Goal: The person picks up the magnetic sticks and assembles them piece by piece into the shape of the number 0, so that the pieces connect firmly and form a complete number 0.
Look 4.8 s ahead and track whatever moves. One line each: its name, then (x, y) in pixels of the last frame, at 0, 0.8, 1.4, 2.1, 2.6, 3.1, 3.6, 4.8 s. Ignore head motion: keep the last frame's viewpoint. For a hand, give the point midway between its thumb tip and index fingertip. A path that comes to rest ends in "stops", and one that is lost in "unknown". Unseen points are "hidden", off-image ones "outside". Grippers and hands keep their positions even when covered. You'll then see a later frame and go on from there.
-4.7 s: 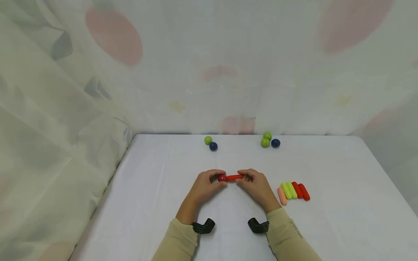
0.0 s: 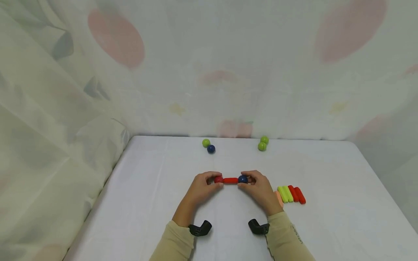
red magnetic ball: (219, 180) (218, 180) (219, 180) (223, 191) (228, 198) (227, 200) (227, 202) (227, 206)
red magnetic stick: (231, 181) (230, 181) (231, 181) (232, 183) (232, 186) (228, 187) (227, 189) (226, 193)
dark blue magnetic ball: (243, 180) (243, 181) (243, 179) (242, 176) (235, 175) (229, 175) (226, 176) (225, 180)
left hand: (218, 180) (218, 180) (218, 181) (222, 187) (225, 187) (223, 179) stops
right hand: (236, 180) (237, 182) (237, 180) (240, 177) (234, 179) (225, 189) (222, 196) (275, 199)

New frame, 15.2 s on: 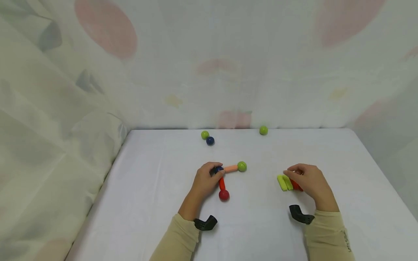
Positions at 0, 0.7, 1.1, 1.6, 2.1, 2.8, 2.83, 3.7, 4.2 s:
neon yellow magnetic stick: (282, 183) (277, 185) (255, 188) (250, 182) (250, 186) stops
right hand: (282, 173) (273, 188) (252, 190) (246, 184) stops

